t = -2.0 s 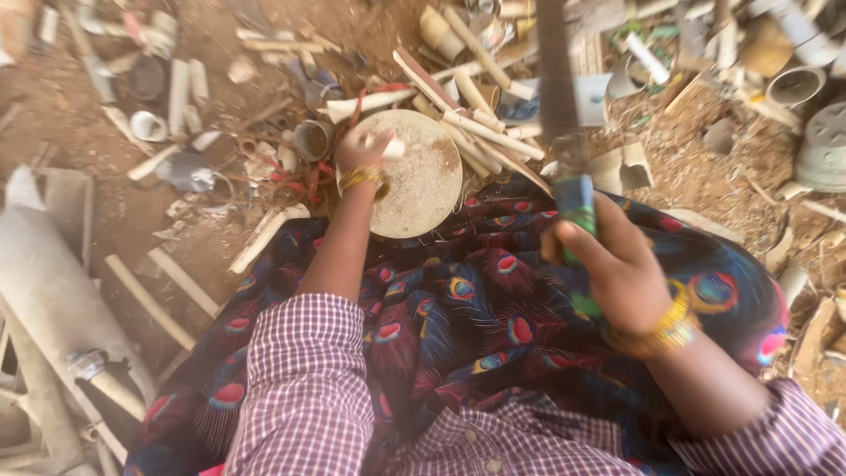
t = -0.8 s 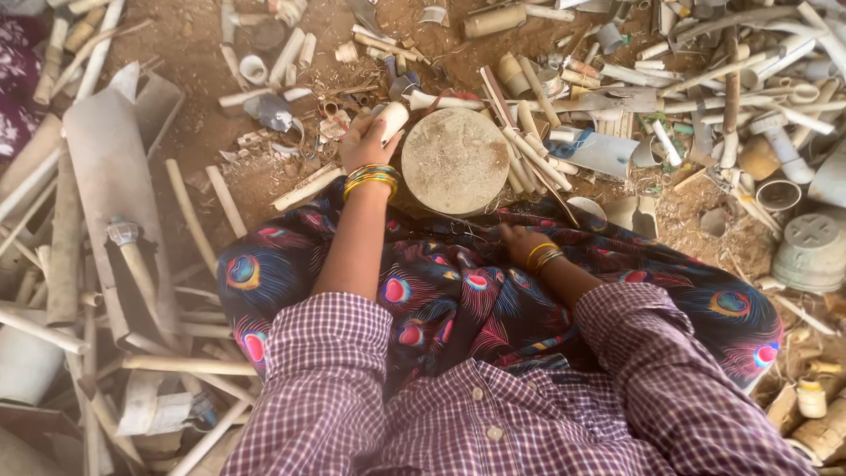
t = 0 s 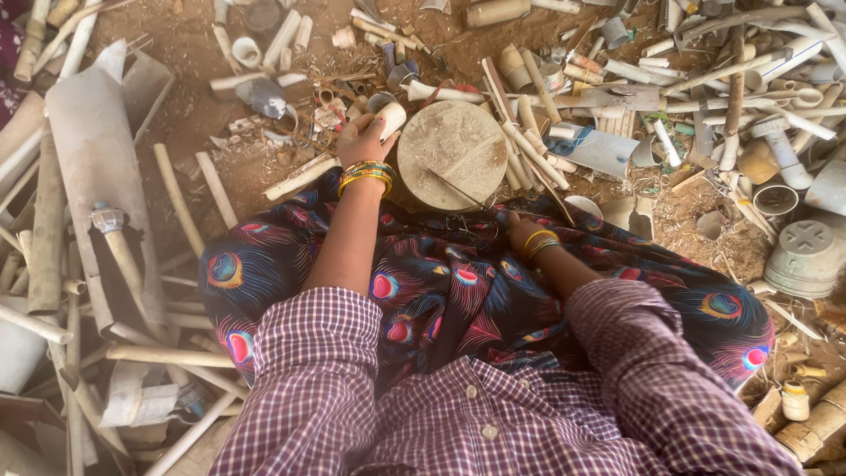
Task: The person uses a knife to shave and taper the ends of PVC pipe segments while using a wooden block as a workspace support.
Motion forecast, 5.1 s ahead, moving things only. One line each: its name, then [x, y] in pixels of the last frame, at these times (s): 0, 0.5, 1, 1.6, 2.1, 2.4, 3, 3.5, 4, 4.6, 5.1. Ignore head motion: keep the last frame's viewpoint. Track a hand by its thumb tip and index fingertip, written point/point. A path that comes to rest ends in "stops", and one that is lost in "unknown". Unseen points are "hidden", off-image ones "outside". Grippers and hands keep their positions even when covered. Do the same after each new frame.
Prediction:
knife with blue-green handle: [469, 198] [451, 222] [468, 215] [482, 166] [476, 188] [478, 177] [493, 160] [474, 162] [437, 170] [475, 172] [474, 171]
short wide white PVC pipe piece: [389, 120] [390, 126] [388, 127] [401, 131] [453, 153] [455, 145] [452, 143] [445, 156] [437, 159] stops
left hand: [380, 117]/[377, 114] [384, 123]/[379, 120] [384, 124]/[378, 120] [394, 123]/[393, 120] [436, 159]/[436, 150] [440, 152]/[439, 137] [433, 148]/[437, 142] [422, 155]/[428, 144] [414, 162]/[420, 157] [410, 163]/[428, 161] [413, 159]/[430, 154]
right hand: [512, 229]/[518, 220] [485, 237]/[487, 230] [487, 229]/[489, 218] [504, 206]/[521, 179] [481, 224]/[493, 181] [487, 218]/[499, 178] [493, 209]/[508, 170] [484, 212]/[498, 173] [479, 230]/[485, 191] [479, 221]/[491, 180] [478, 223]/[490, 183]

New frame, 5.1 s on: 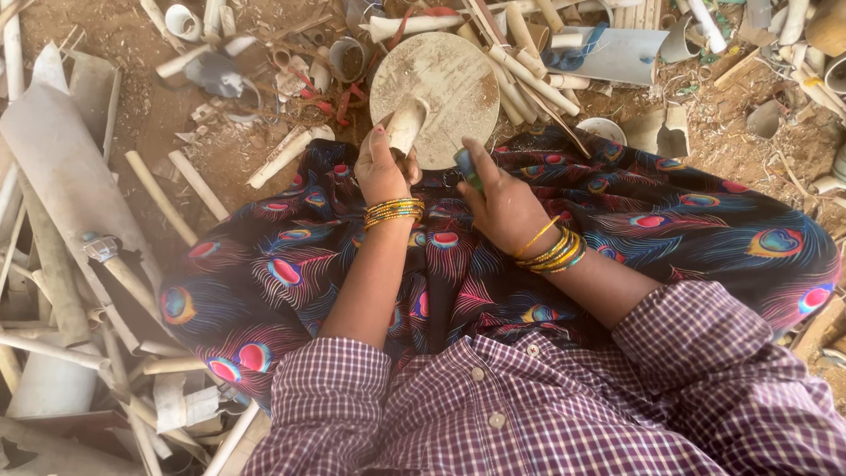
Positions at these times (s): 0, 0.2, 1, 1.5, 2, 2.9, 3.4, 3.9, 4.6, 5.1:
knife with blue-green handle: [444, 135] [394, 141] [412, 134] [395, 121] [382, 127] [467, 114] [461, 113] [424, 118] [459, 111] [476, 63]
short wide white PVC pipe piece: [404, 126] [406, 122] [400, 119] [401, 117] [407, 117] [418, 103] [419, 106] [420, 109] [420, 115] [411, 126]
left hand: [376, 129]/[396, 116] [372, 127]/[397, 113] [367, 125]/[392, 129] [367, 120]/[389, 127] [369, 120]/[393, 128] [422, 133]/[406, 114] [426, 135]/[399, 107] [425, 135]/[396, 105] [428, 136]/[402, 109] [412, 134]/[389, 119]
right hand: [460, 195]/[464, 145] [454, 204]/[452, 155] [459, 197]/[457, 145] [458, 197]/[456, 144] [459, 195]/[453, 144] [478, 171]/[490, 115] [478, 176]/[488, 119] [470, 185]/[473, 129] [479, 172]/[490, 139] [490, 143]/[501, 125]

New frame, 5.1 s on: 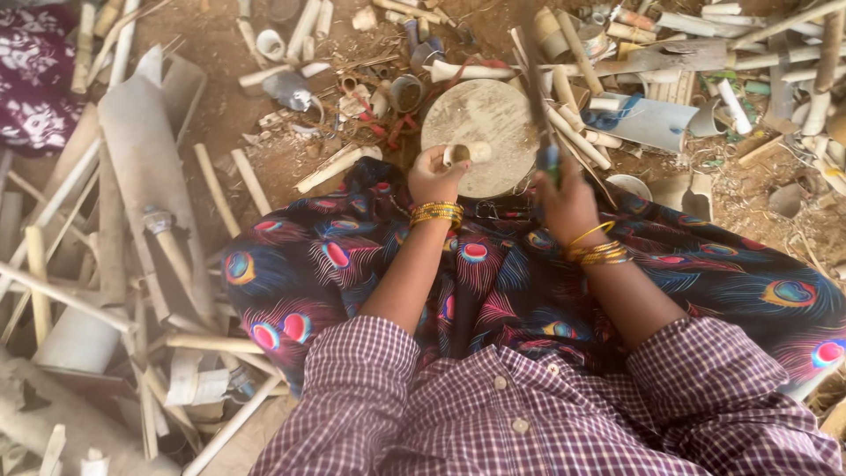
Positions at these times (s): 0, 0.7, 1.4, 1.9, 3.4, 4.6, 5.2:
knife with blue-green handle: [537, 106] [717, 82] [643, 67] [641, 52] [531, 136] [559, 153] [550, 114]
short thin white PVC pipe piece: [570, 118] [570, 118] [570, 118] hidden [521, 120] [513, 113] [509, 116]
left hand: [467, 161]/[448, 146] [142, 177]/[149, 154] [498, 149]/[500, 149] [502, 152]/[503, 149] [518, 137]/[509, 127] [504, 129]/[499, 118] [493, 120]/[498, 126]
right hand: [539, 176]/[551, 162] [657, 121]/[675, 128] [616, 133]/[636, 129] [614, 118]/[624, 110] [563, 195]/[571, 160] [572, 193]/[582, 156] [574, 191]/[587, 151]

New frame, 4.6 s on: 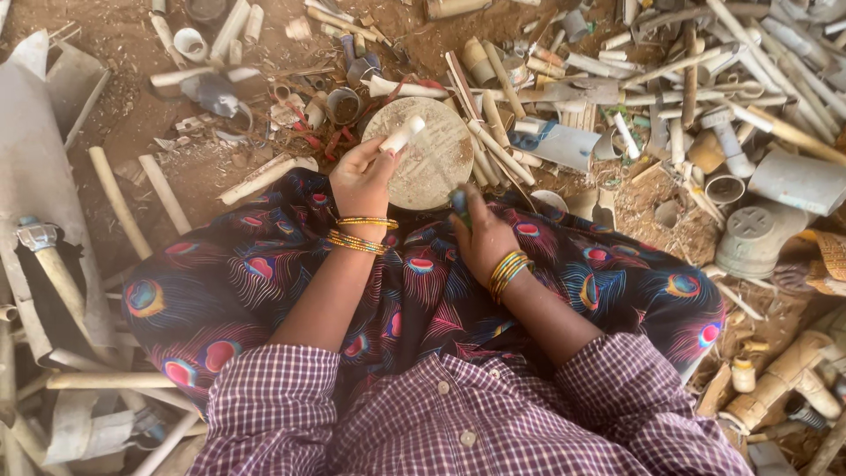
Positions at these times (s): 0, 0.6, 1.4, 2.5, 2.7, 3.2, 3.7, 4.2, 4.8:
knife with blue-green handle: [443, 178] [433, 139] [429, 156] [527, 81] [506, 85] [501, 65] [547, 34] [523, 59] [540, 73]
long thin cream PVC pipe: [502, 153] [502, 153] [502, 153] [502, 153] [502, 153] [502, 153] [468, 103] [478, 137] [496, 113]
left hand: [389, 150]/[386, 139] [379, 141]/[385, 146] [379, 147]/[385, 150] [315, 125]/[346, 123] [391, 141]/[398, 145] [384, 150]/[388, 151] [429, 179]/[398, 135] [405, 173]/[390, 149] [405, 179]/[394, 163]
right hand: [456, 218]/[464, 182] [456, 217]/[468, 179] [453, 220]/[465, 191] [504, 157]/[520, 146] [497, 153]/[512, 143] [501, 123]/[512, 121] [486, 87]/[497, 86] [483, 140]/[494, 131] [494, 119]/[511, 115]

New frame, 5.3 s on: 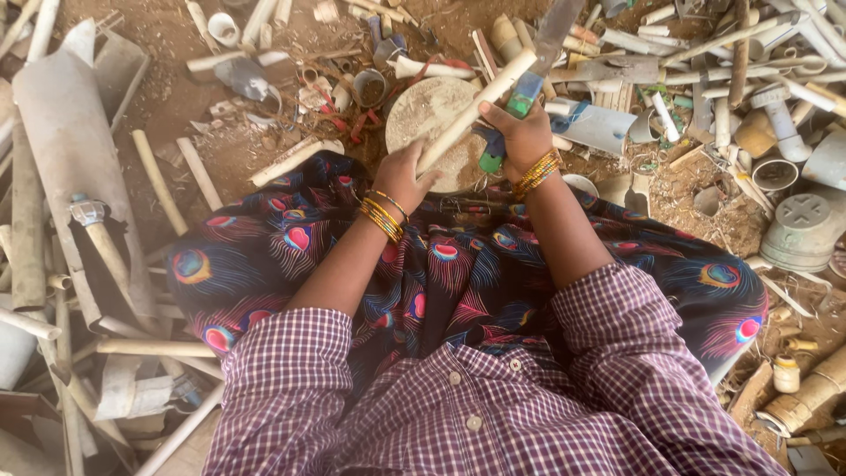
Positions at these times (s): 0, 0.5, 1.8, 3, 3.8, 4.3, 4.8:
knife with blue-green handle: [549, 46] [450, 143] [491, 109] [488, 114] [467, 111] [489, 90] [481, 115]
long thin cream PVC pipe: [473, 114] [428, 90] [454, 100] [442, 106] [435, 102] [440, 113] [416, 75]
left hand: [441, 174]/[425, 140] [421, 149]/[420, 152] [429, 161]/[426, 156] [415, 139]/[443, 137] [412, 135]/[440, 139] [421, 150]/[424, 153] [392, 120]/[421, 120]
right hand: [485, 105]/[500, 96] [467, 179]/[479, 160] [492, 173]/[509, 149] [493, 162]/[504, 146] [480, 171]/[494, 160] [495, 155]/[507, 149] [491, 166]/[503, 156]

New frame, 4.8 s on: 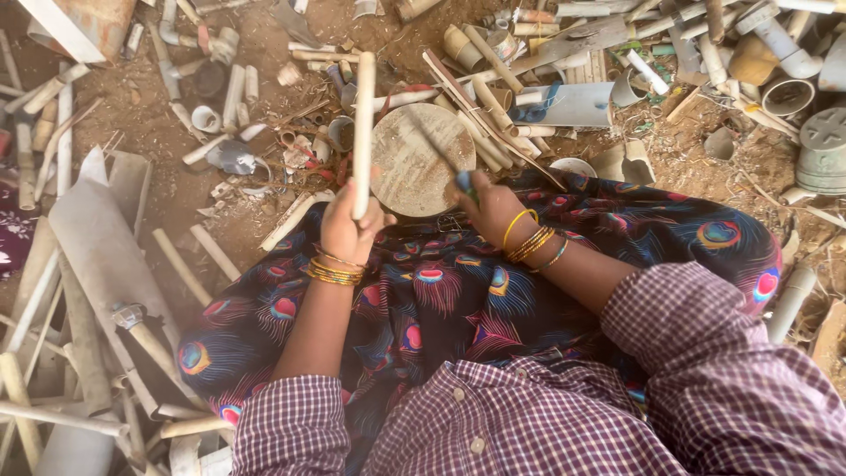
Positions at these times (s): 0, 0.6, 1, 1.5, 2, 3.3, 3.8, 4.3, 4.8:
knife with blue-green handle: [438, 148] [407, 175] [426, 138] [394, 179] [425, 154] [772, 90] [632, 92] [499, 216] [555, 183]
long thin cream PVC pipe: [364, 135] [390, 145] [388, 142] [391, 156] [387, 154] hidden hidden hidden hidden
left hand: [351, 183]/[380, 173] [360, 187]/[393, 183] [374, 195]/[398, 186] [400, 217]/[410, 213] [399, 209]/[403, 206] [186, 295]/[192, 282] [446, 259]/[432, 234] [421, 276]/[419, 265] [328, 265]/[326, 265]
right hand: [461, 191]/[471, 178] [456, 206]/[456, 178] [452, 189]/[461, 168] [450, 197]/[459, 181] [457, 195]/[467, 181] [766, 182]/[783, 184] [630, 172]/[655, 159] [550, 249]/[557, 228] [603, 217]/[609, 208]

